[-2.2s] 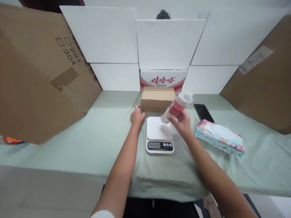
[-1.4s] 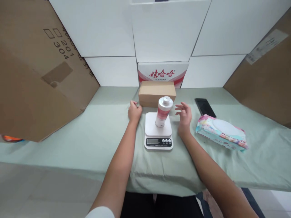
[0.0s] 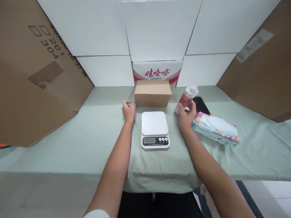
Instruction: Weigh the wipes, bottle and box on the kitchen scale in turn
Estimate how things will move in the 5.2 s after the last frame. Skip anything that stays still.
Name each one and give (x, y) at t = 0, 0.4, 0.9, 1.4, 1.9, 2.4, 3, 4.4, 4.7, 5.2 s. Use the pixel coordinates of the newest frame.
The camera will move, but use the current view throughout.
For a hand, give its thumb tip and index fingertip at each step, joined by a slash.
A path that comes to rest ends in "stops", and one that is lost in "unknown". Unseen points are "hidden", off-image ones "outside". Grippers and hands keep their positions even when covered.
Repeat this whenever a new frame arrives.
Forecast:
colorful pack of wet wipes: (216, 128) (216, 128) (216, 128) (218, 129) (197, 126) (155, 116) (155, 117) (154, 117) (176, 124) (232, 137)
left hand: (132, 105)/(130, 103) (131, 105)/(130, 103) (131, 105)/(129, 103) (203, 137)/(203, 108) (187, 136)/(187, 108) (151, 127)/(147, 108) (147, 127)/(142, 105) (147, 127)/(141, 105) (166, 137)/(164, 108) (220, 144)/(218, 116)
right hand: (180, 104)/(186, 100) (181, 103)/(188, 99) (196, 120)/(206, 108) (221, 142)/(232, 123) (202, 136)/(211, 116) (164, 123)/(168, 106) (165, 123)/(168, 105) (164, 125)/(164, 108) (187, 136)/(190, 112) (238, 147)/(243, 130)

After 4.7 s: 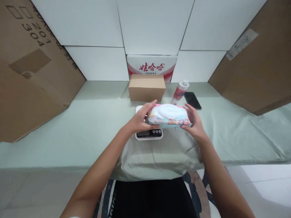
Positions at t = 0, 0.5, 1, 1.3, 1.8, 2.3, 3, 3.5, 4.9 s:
white bottle with pink label: (180, 93) (180, 93) (179, 94) (179, 93) (156, 102) (154, 102) (154, 102) (167, 92) (193, 95)
colorful pack of wet wipes: (169, 116) (219, 128) (217, 127) stops
left hand: (160, 128)/(158, 101) (209, 135)/(208, 109) (189, 199)/(185, 200) (184, 202)/(184, 208) (184, 199)/(184, 202) (184, 199)/(184, 202) (182, 199)/(182, 200) (182, 199)/(182, 201) unknown
right hand: (179, 127)/(183, 105) (224, 137)/(229, 121) (173, 99)/(182, 92) (168, 101)/(174, 99) (148, 114)/(151, 109) (164, 102)/(160, 101) (155, 109)/(155, 104) (157, 105)/(160, 99) (160, 90)/(161, 85)

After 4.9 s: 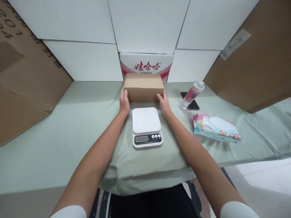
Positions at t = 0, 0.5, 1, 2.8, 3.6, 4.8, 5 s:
white bottle with pink label: (191, 96) (191, 96) (191, 96) (191, 96) (166, 98) (151, 105) (151, 105)
small brown cardboard box: (144, 87) (149, 103) (144, 86) stops
right hand: (157, 91)/(157, 85) (168, 120)/(177, 101) unknown

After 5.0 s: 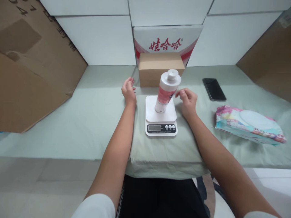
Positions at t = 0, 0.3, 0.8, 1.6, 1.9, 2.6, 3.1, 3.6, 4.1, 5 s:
white bottle with pink label: (166, 92) (165, 93) (216, 77) (214, 80) stops
colorful pack of wet wipes: (250, 125) (250, 125) (250, 125) (250, 125) (250, 126) (164, 100) (163, 102) (162, 102) (162, 102) (204, 122)
left hand: (129, 81)/(132, 76) (130, 81)/(132, 77) (131, 82)/(132, 77) (182, 99)/(175, 74) (240, 139)/(237, 102) (157, 114)/(152, 88) (155, 117)/(151, 89) (123, 86)/(128, 89) (131, 91)/(132, 98) (193, 140)/(195, 102)
right hand: (181, 89)/(177, 98) (159, 107)/(159, 98) (202, 84)/(209, 82) (272, 131)/outside (255, 138)/(270, 114) (174, 108)/(181, 83) (174, 111)/(177, 90) (203, 88)/(196, 98) (194, 91)/(197, 103) (213, 136)/(227, 105)

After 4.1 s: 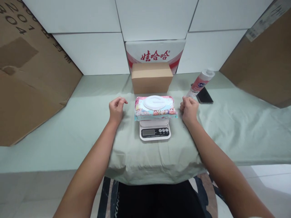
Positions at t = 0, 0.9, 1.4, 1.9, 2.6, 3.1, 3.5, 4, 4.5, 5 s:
white bottle with pink label: (199, 84) (199, 84) (199, 84) (183, 89) (160, 97) (159, 98) stops
colorful pack of wet wipes: (155, 107) (192, 124) (235, 124) stops
left hand: (125, 98)/(126, 104) (183, 142)/(182, 106) (229, 135)/(223, 106) (201, 196)/(198, 197) (193, 196)/(192, 195) (194, 197)/(188, 196) (191, 199)/(189, 194) (192, 198)/(187, 193) (194, 200)/(189, 195) (191, 200)/(188, 194)
right hand: (183, 95)/(187, 106) (201, 136)/(210, 107) (245, 130)/(251, 113) unknown

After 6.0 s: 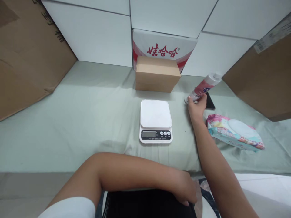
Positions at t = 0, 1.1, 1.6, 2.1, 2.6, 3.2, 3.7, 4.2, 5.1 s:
white bottle with pink label: (203, 88) (209, 88) stops
small brown cardboard box: (157, 74) (162, 72) (165, 99) (163, 99) (163, 100) (164, 99) (159, 76) (157, 75) (157, 74)
left hand: (184, 204)/(182, 200) (136, 69)/(141, 64) (124, 121)/(129, 101) (121, 123)/(126, 102) (114, 125)/(120, 106) (122, 128)/(124, 109) (137, 79)/(136, 73) (141, 88)/(138, 76) (143, 90)/(138, 77)
right hand: (188, 98)/(196, 94) (173, 83)/(183, 70) (178, 124)/(197, 104) (182, 123)/(197, 105) (189, 121)/(200, 105) (185, 123)/(203, 102) (171, 91)/(182, 78) (165, 93)/(176, 76) (163, 90)/(176, 75)

